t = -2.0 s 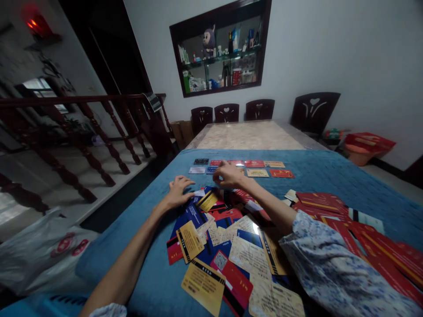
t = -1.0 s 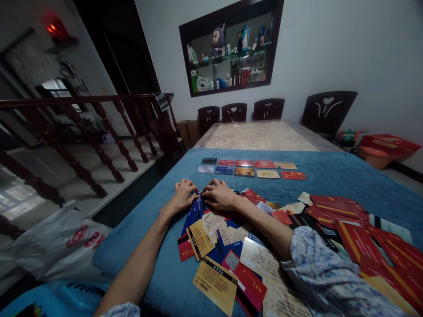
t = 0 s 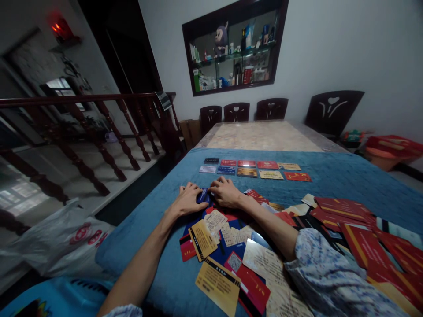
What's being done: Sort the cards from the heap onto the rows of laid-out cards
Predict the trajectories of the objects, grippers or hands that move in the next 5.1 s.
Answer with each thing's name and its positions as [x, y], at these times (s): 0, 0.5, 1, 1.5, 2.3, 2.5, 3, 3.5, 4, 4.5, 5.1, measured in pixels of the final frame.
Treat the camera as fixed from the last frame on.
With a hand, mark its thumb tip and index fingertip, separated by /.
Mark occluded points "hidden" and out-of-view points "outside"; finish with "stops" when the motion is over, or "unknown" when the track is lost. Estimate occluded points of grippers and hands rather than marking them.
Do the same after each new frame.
dark blue card: [204, 195] [205, 194] [207, 192] [206, 187] [206, 187] [206, 187] [207, 184] [206, 183] [212, 176] [222, 168] [226, 168]
left hand: [207, 203]/[204, 198] [200, 201]/[208, 195] [201, 193]/[208, 191] [197, 188]/[204, 185] [196, 191]/[201, 186] [197, 192]/[202, 185] [197, 188]/[202, 180] [199, 190]/[203, 177] [201, 182]/[208, 171] [213, 174]/[221, 166] [219, 173]/[223, 167]
right hand: [214, 196]/[207, 192] [214, 193]/[211, 192] [212, 188]/[212, 190] [214, 182]/[211, 183] [218, 189]/[210, 181] [219, 189]/[211, 181] [218, 190]/[210, 178] [215, 190]/[213, 176] [219, 185]/[218, 172] [231, 176]/[229, 167] [233, 174]/[232, 167]

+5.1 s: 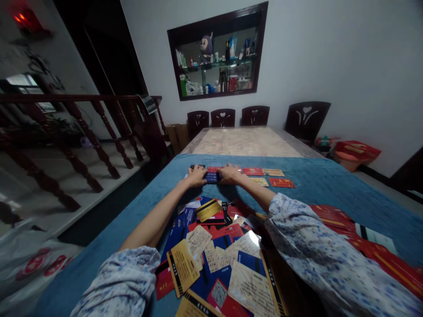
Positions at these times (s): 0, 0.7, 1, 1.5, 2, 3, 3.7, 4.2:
shiny gold card with black stripe: [209, 210] [209, 210] [209, 210] [209, 210] [209, 210] [205, 211] [207, 206] [204, 197]
left hand: [205, 182]/[209, 175] [203, 183]/[209, 179] [202, 183]/[211, 178] [201, 183]/[210, 174] [194, 193]/[202, 185] [206, 220]/[206, 211] [196, 209]/[199, 211] [191, 201]/[198, 200]
right hand: [220, 183]/[218, 175] [221, 182]/[219, 178] [221, 182]/[219, 178] [220, 182]/[219, 177] [217, 181]/[213, 176] [215, 211]/[207, 207] [208, 214]/[205, 206] [211, 199]/[210, 201]

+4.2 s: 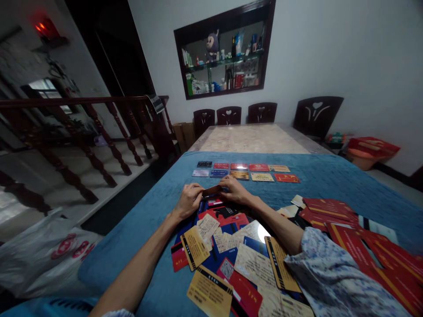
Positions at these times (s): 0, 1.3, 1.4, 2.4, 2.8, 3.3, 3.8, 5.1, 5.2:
shiny gold card with black stripe: [211, 190] [208, 188] [208, 189] [209, 190] [208, 189] [209, 184] [217, 179] [238, 173] [238, 173]
left hand: [200, 193]/[206, 192] [202, 192]/[206, 187] [204, 192]/[208, 188] [198, 195]/[204, 188] [198, 192]/[203, 183] [202, 193]/[204, 178] [207, 188]/[213, 173] [230, 180]/[234, 172] [231, 180]/[235, 173]
right hand: [219, 192]/[218, 194] [213, 186]/[211, 186] [212, 187]/[210, 187] [220, 191]/[212, 183] [219, 191]/[212, 182] [219, 191]/[213, 178] [226, 184]/[220, 172] [248, 180]/[245, 175] [248, 179]/[246, 175]

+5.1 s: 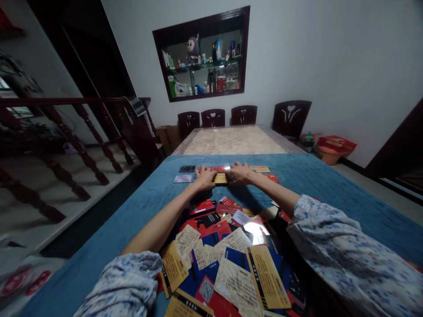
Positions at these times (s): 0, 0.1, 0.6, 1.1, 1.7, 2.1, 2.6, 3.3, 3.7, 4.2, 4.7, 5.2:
glossy red card: [202, 208] [202, 208] [202, 208] [202, 208] [202, 208] [202, 208] [202, 208] [202, 208] [199, 210] [200, 209] [199, 201] [198, 200]
left hand: [213, 185]/[218, 176] [214, 185]/[218, 177] [214, 184]/[218, 179] [214, 185]/[217, 180] [214, 184]/[217, 181] [212, 184]/[218, 177] [206, 193]/[212, 185] [190, 207]/[196, 202] [194, 216]/[195, 211] [193, 216]/[195, 213] [188, 204]/[191, 208] [186, 205]/[194, 195]
right hand: [230, 184]/[228, 179] [231, 183]/[229, 179] [232, 183]/[229, 179] [233, 182]/[230, 180] [233, 182]/[229, 181] [229, 181]/[228, 176] [222, 185]/[218, 182] [207, 204]/[205, 201] [207, 216]/[206, 208] [206, 215]/[207, 211] [207, 200]/[205, 203] [210, 200]/[202, 192]

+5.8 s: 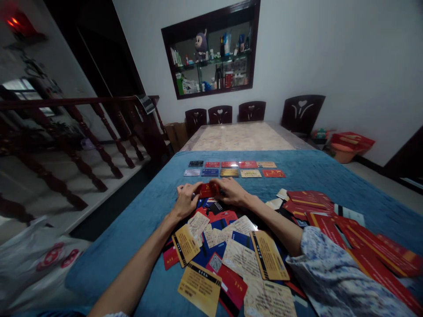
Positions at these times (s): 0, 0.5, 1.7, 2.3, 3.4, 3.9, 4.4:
glossy red card: [209, 190] [208, 188] [242, 183] [256, 181] [274, 170] stops
left hand: [198, 195]/[203, 185] [201, 197]/[203, 182] [231, 192]/[234, 184] [246, 188]/[248, 181] [265, 176]/[266, 172] stops
right hand: [217, 196]/[209, 184] [216, 194]/[210, 181] [250, 191]/[249, 186] [265, 188]/[263, 183] [282, 177]/[281, 174] [283, 176]/[277, 174] [283, 174]/[277, 174]

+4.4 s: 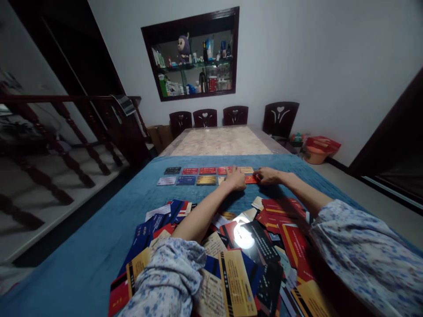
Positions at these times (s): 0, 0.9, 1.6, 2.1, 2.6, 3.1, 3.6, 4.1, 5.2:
yellow card with black band and text: [138, 268] [138, 268] [138, 268] [131, 290] [136, 259] [148, 234] [151, 227] [150, 229] [152, 219]
red card with black stripe and QR code: [119, 295] [119, 295] [119, 295] [119, 295] [138, 283] stops
left hand: [243, 184]/[244, 178] [204, 195]/[209, 189] [152, 217]/[157, 211] [144, 263]/[146, 230] [152, 230]/[153, 216] [159, 214]/[161, 214] [167, 228]/[163, 218] [159, 231]/[160, 227] [153, 215]/[160, 218]
right hand: [260, 181]/[255, 181] [243, 179]/[239, 180] [198, 198]/[194, 200] [167, 229]/[160, 228] [158, 234]/[155, 233] [164, 223]/[165, 220] [167, 219]/[170, 214] [169, 221]/[165, 219] [171, 212]/[168, 212]

